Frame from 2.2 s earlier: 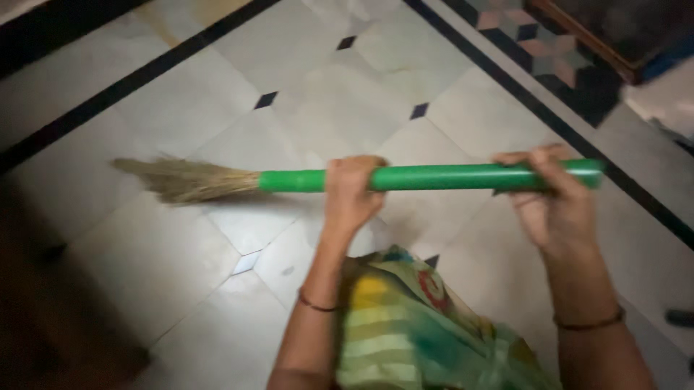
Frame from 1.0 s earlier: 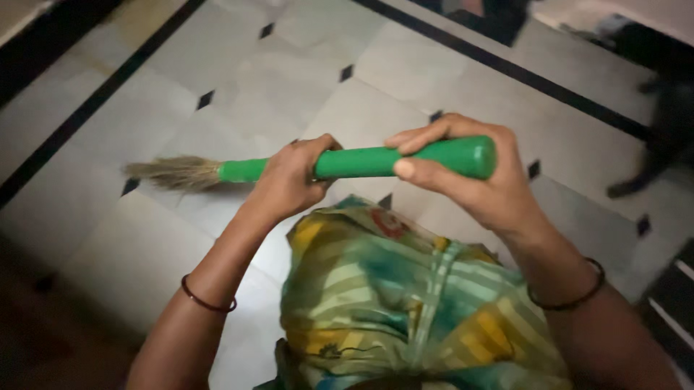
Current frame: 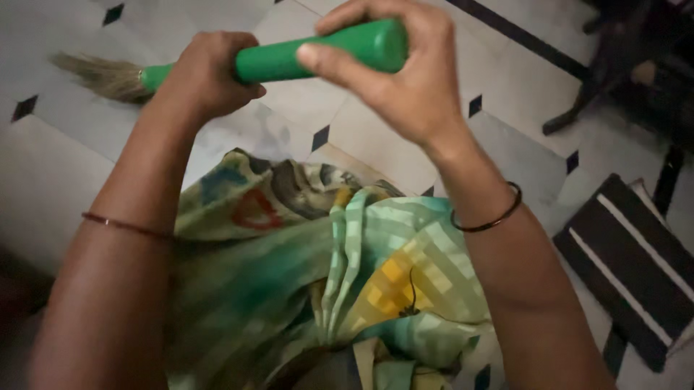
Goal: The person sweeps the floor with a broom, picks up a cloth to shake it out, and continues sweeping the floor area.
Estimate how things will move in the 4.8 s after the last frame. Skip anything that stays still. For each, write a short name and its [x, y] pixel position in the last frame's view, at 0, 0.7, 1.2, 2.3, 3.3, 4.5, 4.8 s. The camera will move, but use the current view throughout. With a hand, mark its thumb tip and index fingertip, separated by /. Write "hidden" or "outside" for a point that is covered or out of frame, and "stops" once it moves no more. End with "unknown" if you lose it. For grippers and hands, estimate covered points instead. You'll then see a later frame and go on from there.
grass broom with green handle: [195, 71] [220, 67] [155, 92] [114, 23] [78, 43] [171, 30] [79, 48]
left hand: [263, 89]/[257, 62] [306, 98]/[309, 84] [236, 112]/[243, 95] [183, 34]/[197, 40] [213, 54]/[222, 64] [242, 52]/[251, 57] [224, 64]/[223, 70]
right hand: [307, 53]/[322, 33] outside [304, 11]/[322, 33] [227, 76]/[223, 53] [238, 78]/[227, 58] [242, 75]/[243, 55] [238, 79]/[227, 65]

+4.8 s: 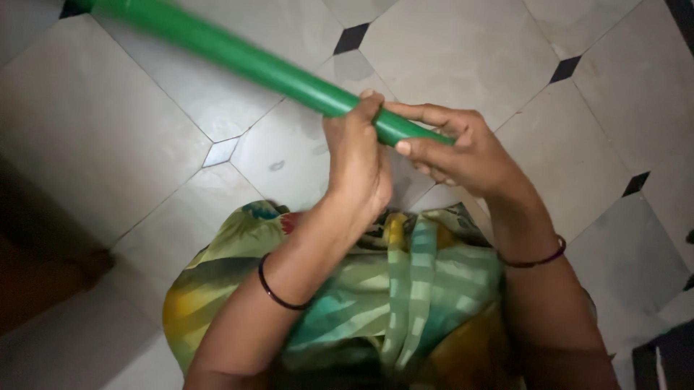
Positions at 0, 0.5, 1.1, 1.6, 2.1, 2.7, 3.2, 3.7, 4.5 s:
grass broom with green handle: [184, 32] outside [224, 9] [192, 97] outside [286, 15] [190, 12] [147, 13] outside
left hand: [377, 98]/[369, 99] [400, 71]/[402, 79] [382, 89]/[384, 90] [383, 116]/[382, 115] [396, 99]/[391, 97] [408, 77]/[408, 76] [379, 78]/[366, 92] [374, 87]/[372, 83] [229, 32]/[236, 32]
right hand: [404, 147]/[387, 110] [402, 127]/[405, 88] [403, 130]/[395, 106] [419, 142]/[400, 126] [413, 150]/[404, 111] [419, 135]/[414, 96] [397, 123]/[389, 99] [395, 133]/[382, 99] [262, 105]/[248, 44]

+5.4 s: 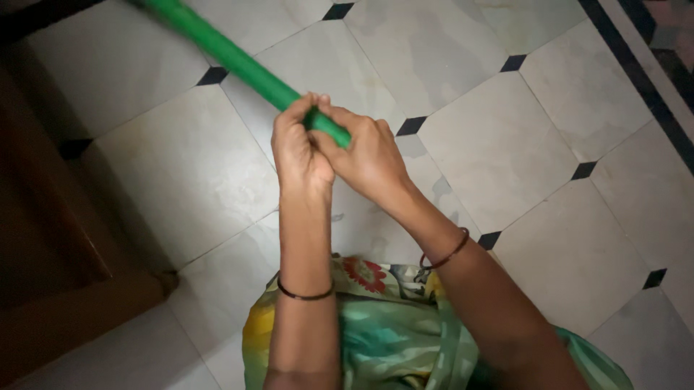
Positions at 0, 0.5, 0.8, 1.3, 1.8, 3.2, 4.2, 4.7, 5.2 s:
grass broom with green handle: [201, 32] [175, 47] [254, 24] [194, 72] [324, 23] [291, 33] [354, 21] [362, 26] [403, 33]
left hand: [306, 93]/[307, 96] [296, 87]/[294, 92] [353, 87]/[349, 94] [313, 100]/[308, 107] [377, 102]/[375, 106] [388, 98]/[387, 102] [421, 111]/[417, 110] [414, 102]/[418, 107] [443, 120]/[428, 117]
right hand: [318, 134]/[324, 102] [309, 127]/[312, 104] [354, 132]/[362, 110] [329, 144]/[330, 123] [383, 147]/[393, 118] [396, 136]/[397, 114] [428, 132]/[433, 107] [446, 157]/[450, 133] [484, 160]/[487, 144]

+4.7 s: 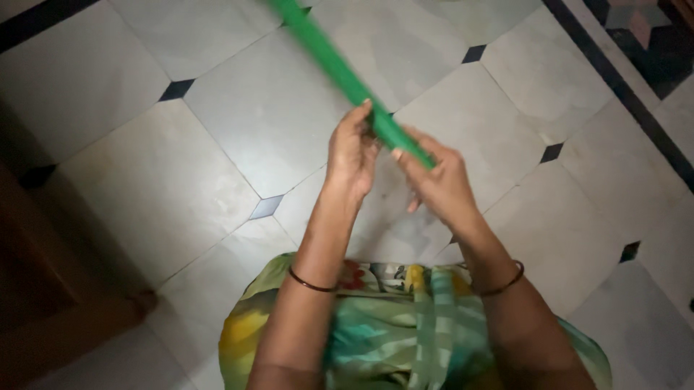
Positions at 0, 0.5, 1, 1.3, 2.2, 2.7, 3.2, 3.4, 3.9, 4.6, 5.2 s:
grass broom with green handle: [304, 29] [350, 33] [336, 54] [318, 72] [338, 67] [351, 75] [469, 43] [388, 42] [338, 153] [478, 168] [527, 182]
left hand: [366, 101]/[373, 105] [395, 117]/[384, 114] [417, 137]/[418, 139] [417, 144]/[396, 134] [425, 157]/[441, 117] [428, 173]/[447, 122] [439, 164]/[448, 101] [439, 166]/[473, 113] [459, 181]/[462, 166] [564, 205]/[565, 201] [628, 236]/[635, 229]
right hand: [398, 153]/[403, 128] [442, 153]/[445, 137] [445, 180]/[442, 158] [436, 169]/[433, 157] [443, 200]/[447, 166] [464, 199]/[469, 166] [520, 169]/[531, 143] [517, 196]/[518, 160] [548, 226]/[531, 201] outside outside

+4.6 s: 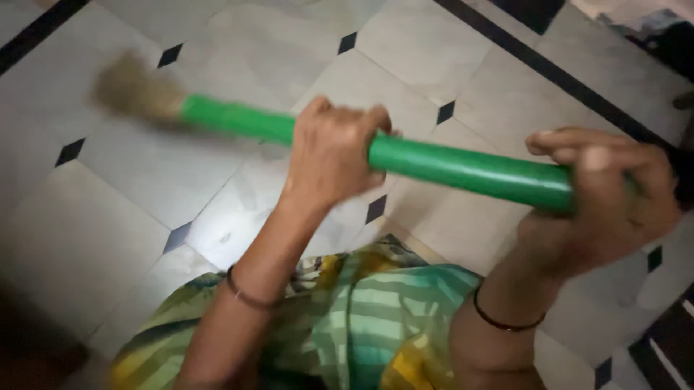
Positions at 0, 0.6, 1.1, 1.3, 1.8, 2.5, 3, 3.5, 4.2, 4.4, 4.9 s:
grass broom with green handle: [266, 127] [362, 133] [352, 236] [377, 185] [377, 213] [364, 174] [423, 76] [265, 126] [207, 96] [208, 94] [289, 55]
left hand: [385, 143]/[379, 138] [467, 157]/[463, 149] [465, 231]/[461, 218] [497, 201]/[491, 191] [520, 239]/[518, 230] [497, 203]/[501, 203] [503, 109]/[498, 100] [338, 150]/[361, 139] [260, 152]/[285, 157] [287, 167]/[304, 180] [332, 166]/[323, 158]
right hand: [574, 132]/[542, 148] outside/[674, 215] outside/[691, 216] outside outside outside outside/[664, 209] [504, 121]/[492, 151] [296, 204]/[278, 175] [294, 201]/[282, 169] [323, 156]/[321, 142]

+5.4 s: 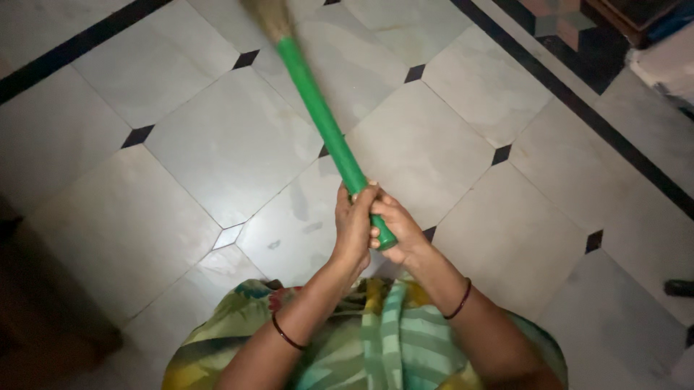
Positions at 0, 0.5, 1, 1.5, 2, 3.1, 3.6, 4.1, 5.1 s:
grass broom with green handle: [309, 92] [391, 86] [318, 89] [357, 58] [328, 89] [312, 61] [175, 102] [267, 39] [306, 22]
left hand: [374, 184]/[371, 182] [397, 188]/[391, 179] [374, 188]/[357, 172] [395, 182]/[377, 171] [401, 196]/[365, 176] [378, 172]/[346, 158] [331, 162]/[279, 153] [333, 148]/[302, 131] [378, 169]/[346, 119]
right hand: [365, 196]/[358, 196] [389, 189]/[386, 184] [363, 192]/[359, 171] [387, 192]/[386, 164] [384, 185]/[375, 168] [354, 172]/[352, 148] [295, 162]/[276, 153] [302, 133]/[303, 119] [341, 69]/[347, 84]

